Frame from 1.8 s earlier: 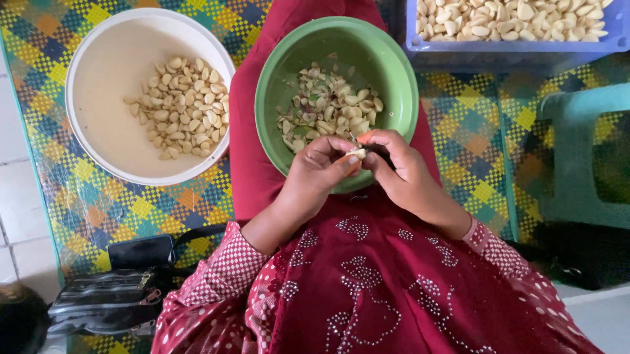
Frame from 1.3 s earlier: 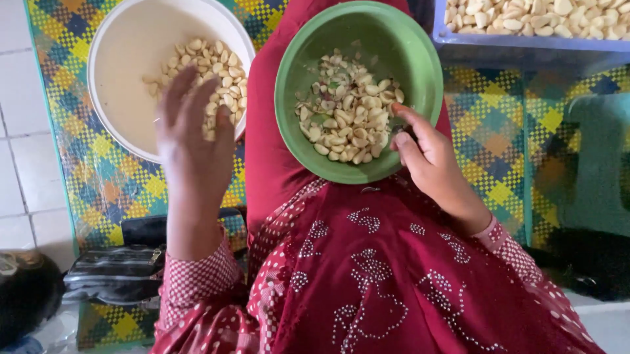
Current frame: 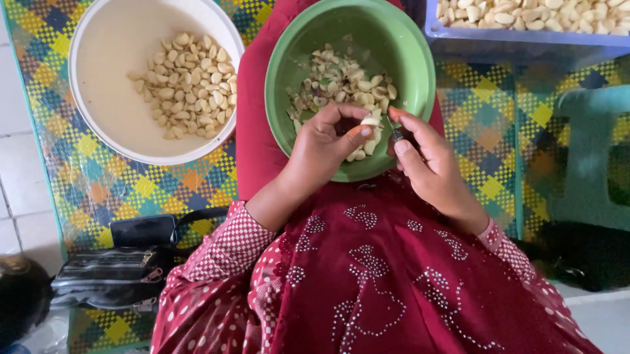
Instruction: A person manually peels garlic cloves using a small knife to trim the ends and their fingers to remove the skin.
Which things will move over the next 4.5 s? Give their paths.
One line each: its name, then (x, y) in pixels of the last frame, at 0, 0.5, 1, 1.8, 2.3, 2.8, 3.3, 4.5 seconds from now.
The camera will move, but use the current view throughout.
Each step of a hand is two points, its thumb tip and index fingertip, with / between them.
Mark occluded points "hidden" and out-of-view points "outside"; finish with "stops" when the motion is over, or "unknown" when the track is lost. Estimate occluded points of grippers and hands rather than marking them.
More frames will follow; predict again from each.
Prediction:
small black-handled knife: (397, 135) (407, 127) (418, 126) (424, 122) (395, 141) (389, 145) (390, 140) (394, 127)
left hand: (369, 128)/(365, 111) (194, 99)/(175, 68) (343, 128)/(350, 138) (360, 138)/(372, 119) (370, 137)/(371, 114) (364, 138)/(361, 117) (372, 145)/(368, 126) (377, 138)/(370, 124)
right hand: (399, 140)/(393, 106) (409, 136)/(404, 106) (424, 135)/(416, 105) (427, 133)/(417, 104) (399, 146)/(394, 112) (392, 153)/(387, 122) (394, 148)/(390, 126) (400, 128)/(390, 109)

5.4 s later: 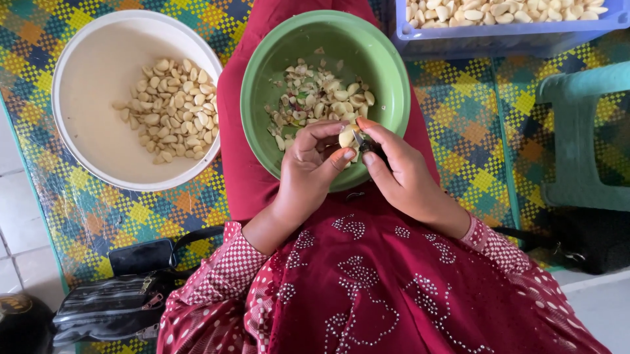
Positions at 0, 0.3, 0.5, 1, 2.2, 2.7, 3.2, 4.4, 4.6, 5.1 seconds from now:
small black-handled knife: (365, 142) (370, 140) (376, 143) (377, 134) (370, 146) (376, 140) (366, 131) (383, 130) (383, 126) (370, 146)
garlic clove: hidden hidden hidden hidden hidden hidden hidden hidden (336, 120) (347, 129)
left hand: (351, 152)/(340, 127) (352, 154)/(340, 129) (353, 150)/(338, 124) (358, 159)/(346, 131) (338, 138)/(344, 126) (340, 148)/(327, 113) (138, 155)/(94, 140) (305, 131)/(311, 134) (332, 128)/(338, 114) (339, 134)/(345, 117)
right hand: (369, 156)/(363, 123) (375, 148)/(366, 120) (376, 150)/(368, 119) (378, 139)/(370, 115) (370, 156)/(361, 124) (371, 147)/(371, 114) (367, 144)/(366, 102) (376, 140)/(376, 112) (386, 136)/(378, 108) (370, 153)/(364, 124)

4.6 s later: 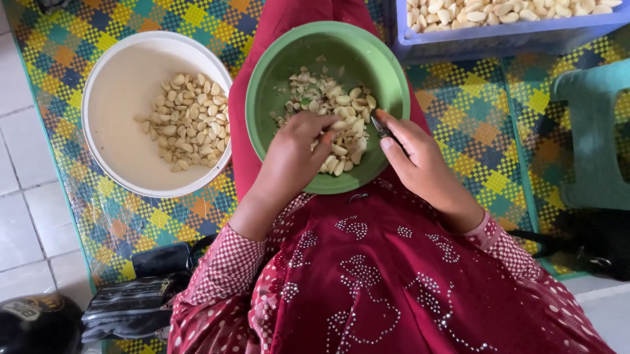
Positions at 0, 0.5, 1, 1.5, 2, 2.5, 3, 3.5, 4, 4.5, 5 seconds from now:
small black-handled knife: (383, 130) (369, 149) (365, 153) (376, 129) (370, 150) (366, 154) (363, 159) (356, 146) (377, 135) (410, 107) (422, 98)
garlic clove: (337, 125) (348, 133) (347, 144) (358, 154) (343, 140) (339, 141) (340, 146) (330, 160) hidden hidden hidden
left hand: (334, 133)/(338, 119) (340, 138)/(346, 122) (349, 151)/(346, 136) (360, 164)/(357, 145) (345, 149)/(334, 126) (344, 151)/(335, 130) (341, 156)/(335, 139) (330, 169)/(328, 153) (223, 152)/(200, 126) (280, 148)/(254, 117) (279, 145)/(255, 113)
right hand: (386, 139)/(378, 112) (371, 156)/(363, 128) (368, 162)/(361, 137) (377, 132)/(372, 116) (372, 152)/(358, 122) (369, 158)/(358, 131) (367, 164)/(356, 137) (359, 149)/(343, 120) (357, 140)/(354, 132) (391, 110)/(389, 87) (403, 100)/(402, 81)

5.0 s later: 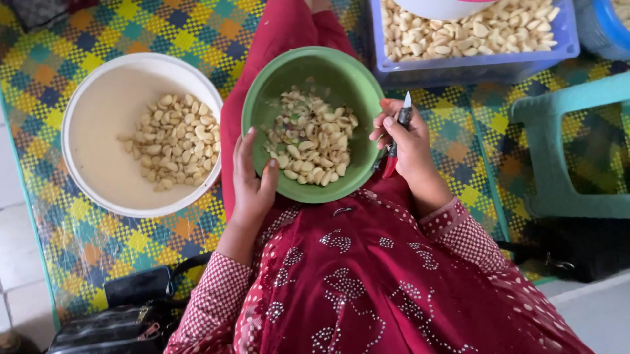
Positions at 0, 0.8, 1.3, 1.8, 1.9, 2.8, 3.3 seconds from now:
small black-handled knife: (404, 118) (403, 150) (367, 137) (373, 131) (375, 123) (349, 154) (349, 153)
left hand: (273, 160)/(251, 130) (275, 168)/(258, 135) (290, 148)/(306, 151) (300, 146)/(306, 155) (326, 140)/(327, 124) (333, 144)/(326, 131) (333, 149)/(325, 136)
right hand: (386, 119)/(385, 103) (374, 132)/(384, 108) (351, 143)/(359, 138) (358, 130)/(355, 112) (376, 132)/(365, 108) (350, 164)/(342, 133) (352, 163)/(342, 138)

